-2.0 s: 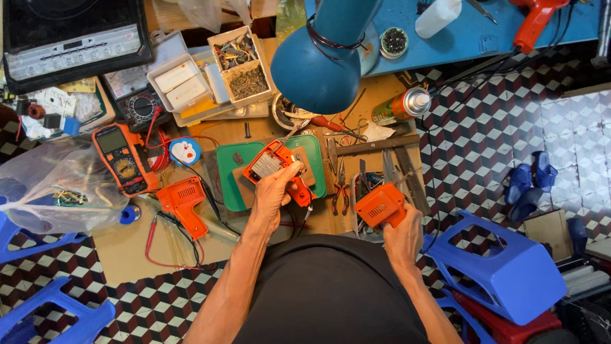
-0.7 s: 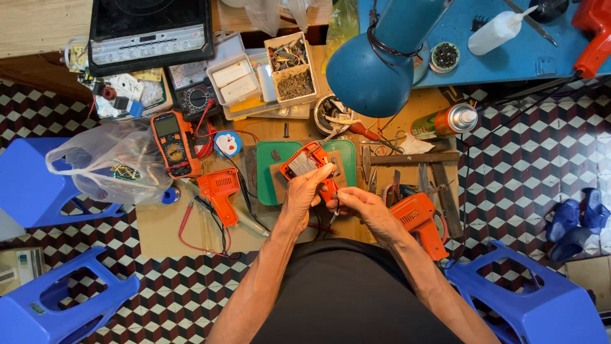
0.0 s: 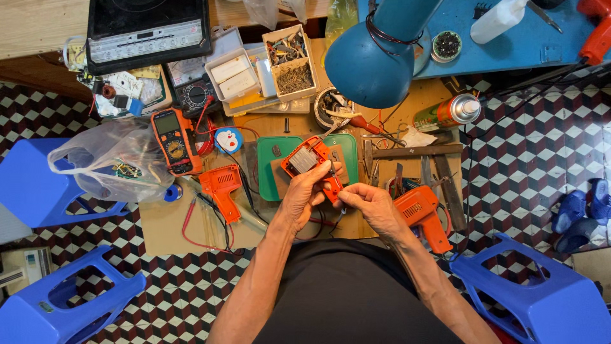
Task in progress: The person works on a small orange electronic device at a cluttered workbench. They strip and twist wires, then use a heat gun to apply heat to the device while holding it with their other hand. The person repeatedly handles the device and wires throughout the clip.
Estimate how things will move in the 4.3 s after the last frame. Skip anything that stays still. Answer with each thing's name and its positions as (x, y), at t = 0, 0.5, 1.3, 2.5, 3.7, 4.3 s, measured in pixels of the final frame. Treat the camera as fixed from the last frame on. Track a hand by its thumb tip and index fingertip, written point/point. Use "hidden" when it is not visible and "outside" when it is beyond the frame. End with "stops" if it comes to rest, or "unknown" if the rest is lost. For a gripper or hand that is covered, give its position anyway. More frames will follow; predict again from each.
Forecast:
black power cord with thin wire ends: (342, 210) (344, 210) (353, 200) (360, 172) (362, 188) (360, 195)
left hand: (324, 165)/(337, 166) (320, 166)/(339, 167) (326, 155)/(347, 155) (332, 127)/(353, 131) (338, 147)/(357, 148) (338, 155)/(356, 156)
right hand: (344, 194)/(337, 199) (341, 199)/(338, 202) (348, 183)/(344, 189) (358, 160)/(354, 164) (369, 168)/(358, 171) (365, 175)/(358, 177)

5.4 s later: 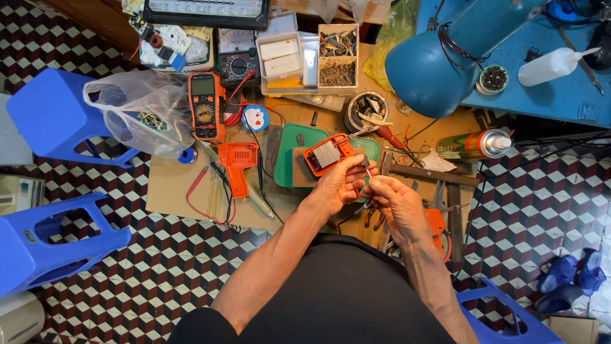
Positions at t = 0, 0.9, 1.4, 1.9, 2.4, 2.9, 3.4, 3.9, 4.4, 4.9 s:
black power cord with thin wire ends: (368, 200) (368, 194) (366, 193) (366, 193) (368, 194) (369, 197) (374, 190) (373, 186) stops
left hand: (360, 156)/(370, 164) (354, 155)/(364, 155) (354, 154)/(361, 155) (353, 154)/(361, 154) (356, 153)/(360, 150) (358, 155)/(368, 148) (365, 151)/(374, 145) (374, 142)/(380, 140) (374, 141)/(375, 140) (376, 143)/(373, 139)
right hand: (376, 181)/(369, 181) (382, 177)/(375, 175) (381, 173)/(375, 172) (382, 172)/(373, 171) (385, 174)/(376, 173) (379, 178)/(370, 176) (382, 173)/(374, 173) (386, 161)/(378, 164) stops

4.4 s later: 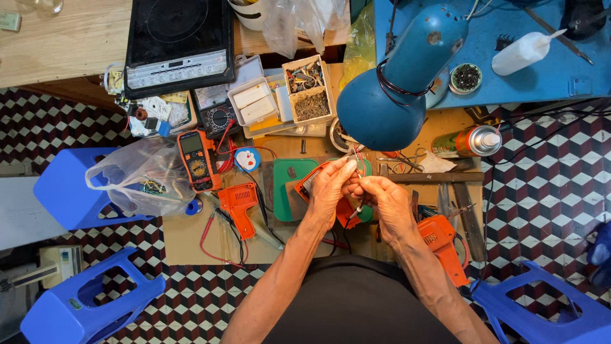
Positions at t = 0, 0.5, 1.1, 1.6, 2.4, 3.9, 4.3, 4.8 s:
open orange soldering gun body: (320, 184) (318, 185) (328, 189) (325, 197) (325, 201) (342, 194) (337, 198) (339, 200)
black power cord with thin wire ends: (359, 207) (358, 208) (357, 216) (353, 239) (356, 254) (366, 248) stops
left hand: (350, 164)/(354, 160) (352, 167)/(352, 160) (342, 173)/(342, 170) (350, 211)/(357, 209) (340, 220)/(345, 214) (339, 201)/(339, 187) (340, 205)/(344, 193) (335, 204)/(341, 192)
right hand: (367, 179)/(360, 182) (365, 181)/(357, 184) (360, 211)/(356, 207) (363, 226)/(356, 219) (360, 238)/(350, 232) (363, 245)/(361, 233) (365, 244)/(357, 235) (355, 245)/(353, 236)

